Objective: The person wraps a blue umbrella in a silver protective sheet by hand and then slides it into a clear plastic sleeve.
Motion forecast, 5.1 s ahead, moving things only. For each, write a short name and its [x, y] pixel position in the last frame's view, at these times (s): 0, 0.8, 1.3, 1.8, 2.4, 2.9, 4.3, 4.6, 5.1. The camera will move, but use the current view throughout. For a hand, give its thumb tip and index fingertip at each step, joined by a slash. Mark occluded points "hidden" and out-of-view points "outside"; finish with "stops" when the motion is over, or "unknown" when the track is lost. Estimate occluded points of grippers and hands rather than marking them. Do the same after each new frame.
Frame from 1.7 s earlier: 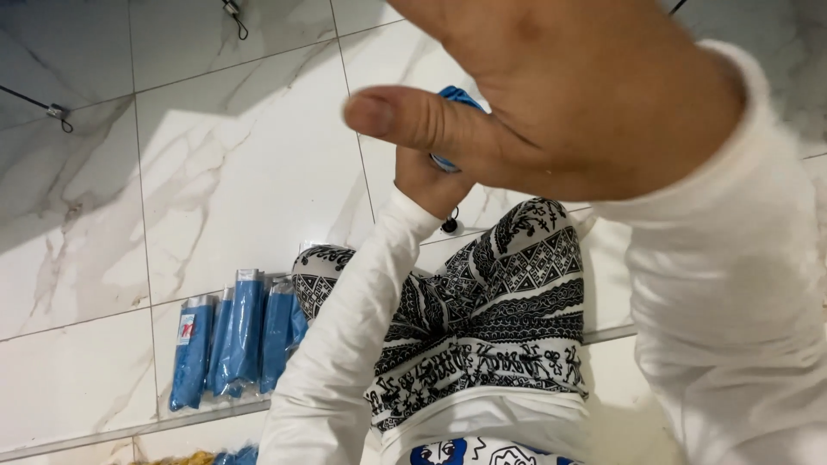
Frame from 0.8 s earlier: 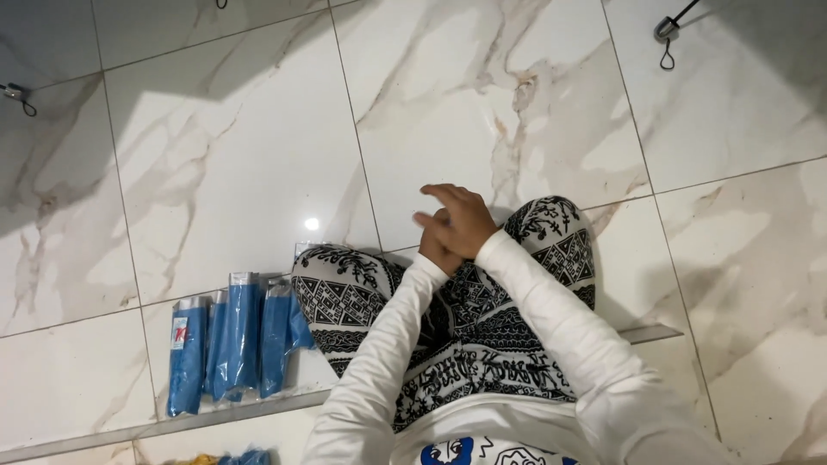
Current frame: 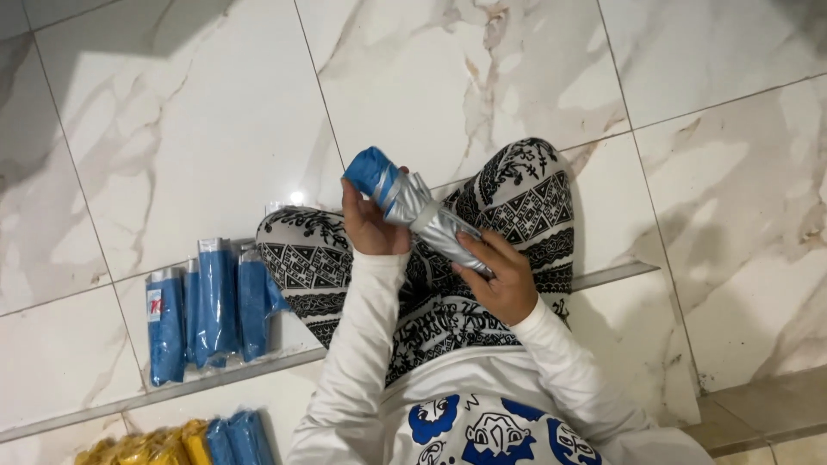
folded blue and silver umbrella: [417, 211] [453, 228] [489, 272] [495, 273] [493, 274] [493, 268] [489, 270] [489, 275] [500, 320]
left hand: [347, 183]/[362, 170] [432, 196]/[459, 196] [492, 273]/[489, 227] [489, 258]/[465, 222] [490, 250]/[493, 243] [494, 259]/[498, 258] [485, 246]/[491, 240] [485, 247]/[491, 241] [503, 290]/[505, 290]
right hand: [458, 261]/[457, 230] [468, 290]/[485, 239] [511, 252]/[516, 211] [497, 253]/[509, 225] [490, 261]/[498, 229] [503, 260]/[495, 231] [494, 253]/[492, 223] [494, 258]/[494, 227] [504, 296]/[504, 269]

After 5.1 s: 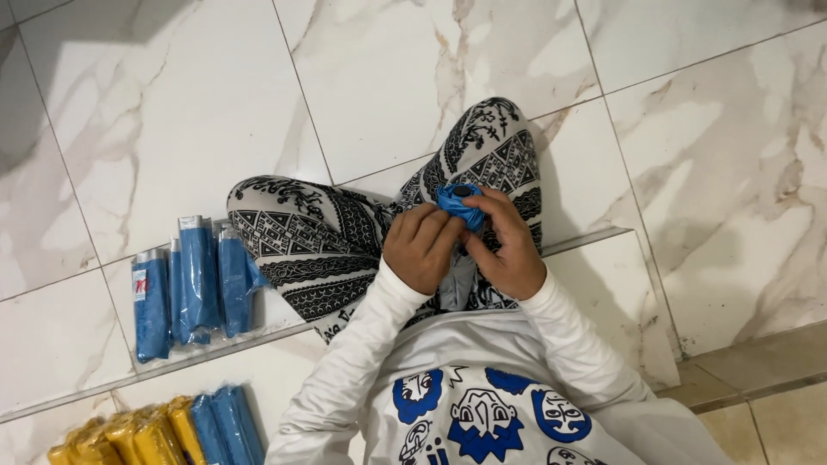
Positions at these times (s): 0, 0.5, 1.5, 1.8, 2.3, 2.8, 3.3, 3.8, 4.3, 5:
folded blue and silver umbrella: [460, 249] [471, 253] [459, 223] [442, 204] [423, 209] [422, 209] [421, 211] [420, 212] [416, 214] [411, 216]
left hand: [462, 217]/[464, 217] [471, 229]/[467, 226] [457, 189]/[460, 182] [449, 164]/[448, 162] [428, 163]/[430, 163] [425, 162]/[429, 161] [424, 166]/[433, 162] [420, 171]/[421, 171] [406, 170]/[400, 171] [410, 165]/[415, 168]
right hand: [466, 229]/[464, 201] [475, 234]/[475, 206] [466, 202]/[465, 172] [452, 182]/[460, 147] [434, 179]/[442, 145] [436, 181]/[439, 145] [432, 181]/[438, 144] [425, 180]/[429, 147] [425, 186]/[428, 155] [420, 186]/[422, 153]

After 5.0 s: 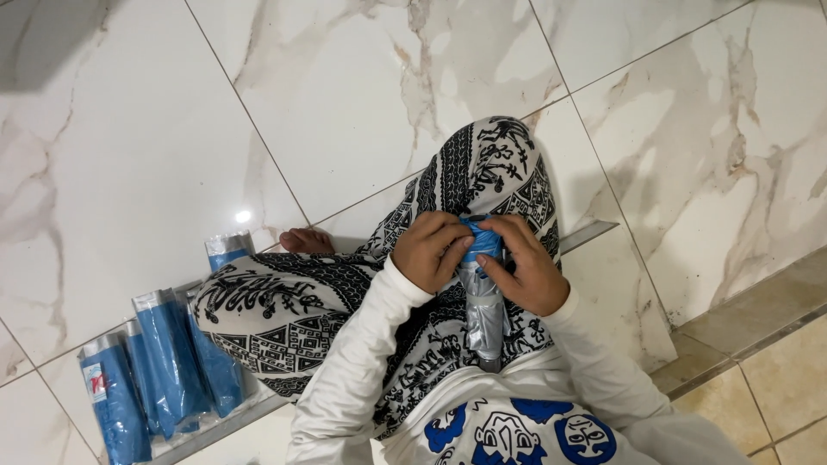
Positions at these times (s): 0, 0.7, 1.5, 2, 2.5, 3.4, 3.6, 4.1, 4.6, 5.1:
left hand: [468, 237]/[470, 237] [466, 240]/[463, 242] [462, 237]/[453, 239] [455, 232]/[453, 231] [467, 240]/[468, 236] [467, 239]/[465, 234] [467, 240]/[467, 236] [470, 241]/[470, 242] [468, 239]/[465, 239] [464, 238]/[461, 236]

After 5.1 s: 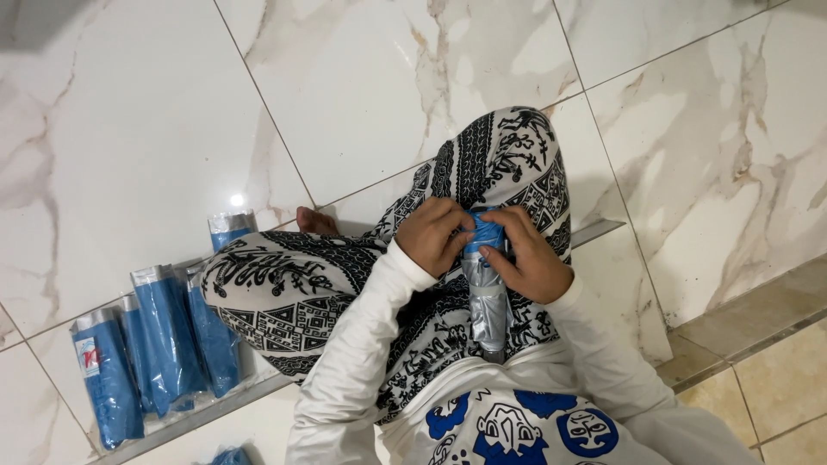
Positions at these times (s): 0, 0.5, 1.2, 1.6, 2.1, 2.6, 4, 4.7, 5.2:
left hand: [471, 230]/[468, 229] [466, 229]/[460, 227] [464, 230]/[460, 215] [466, 225]/[469, 213] [478, 227]/[476, 228] [478, 232]/[476, 226] [466, 230]/[457, 227] [461, 227]/[459, 224] [456, 217]/[461, 206]

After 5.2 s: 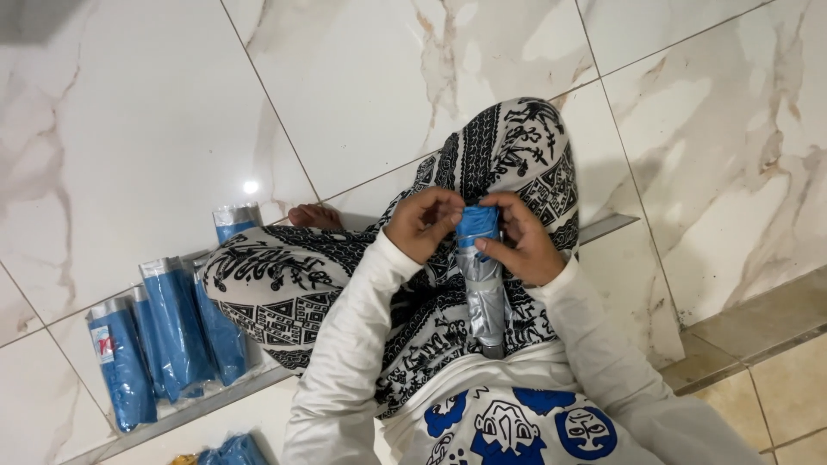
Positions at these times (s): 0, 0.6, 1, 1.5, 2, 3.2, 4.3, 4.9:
left hand: [457, 215]/[461, 204] [476, 214]/[478, 210] [478, 219]/[482, 213] [478, 218]/[477, 215] [480, 219]/[477, 212] [469, 220]/[468, 218] [467, 227]/[465, 229] [468, 228]/[466, 223]

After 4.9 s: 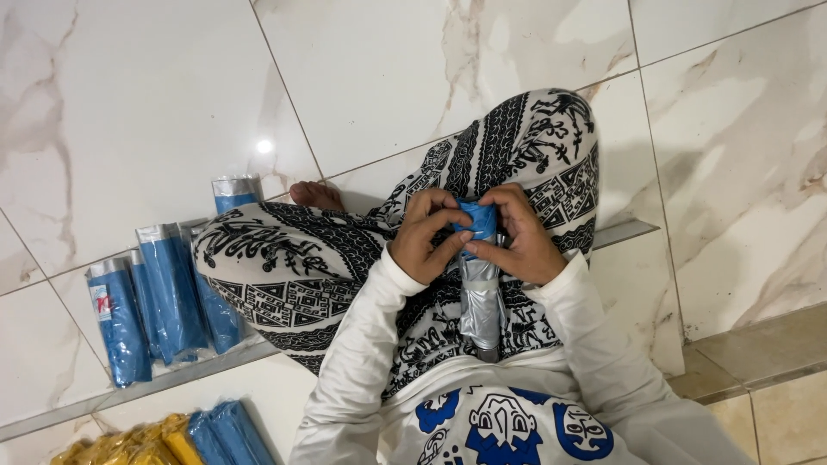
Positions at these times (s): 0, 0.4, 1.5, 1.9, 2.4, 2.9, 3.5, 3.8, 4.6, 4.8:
left hand: [468, 232]/[466, 227] [468, 231]/[469, 228] [464, 232]/[455, 228] [464, 222]/[459, 215] [466, 212]/[457, 210] [463, 214]/[462, 211] [462, 213]/[459, 210] [461, 211]/[457, 209] stops

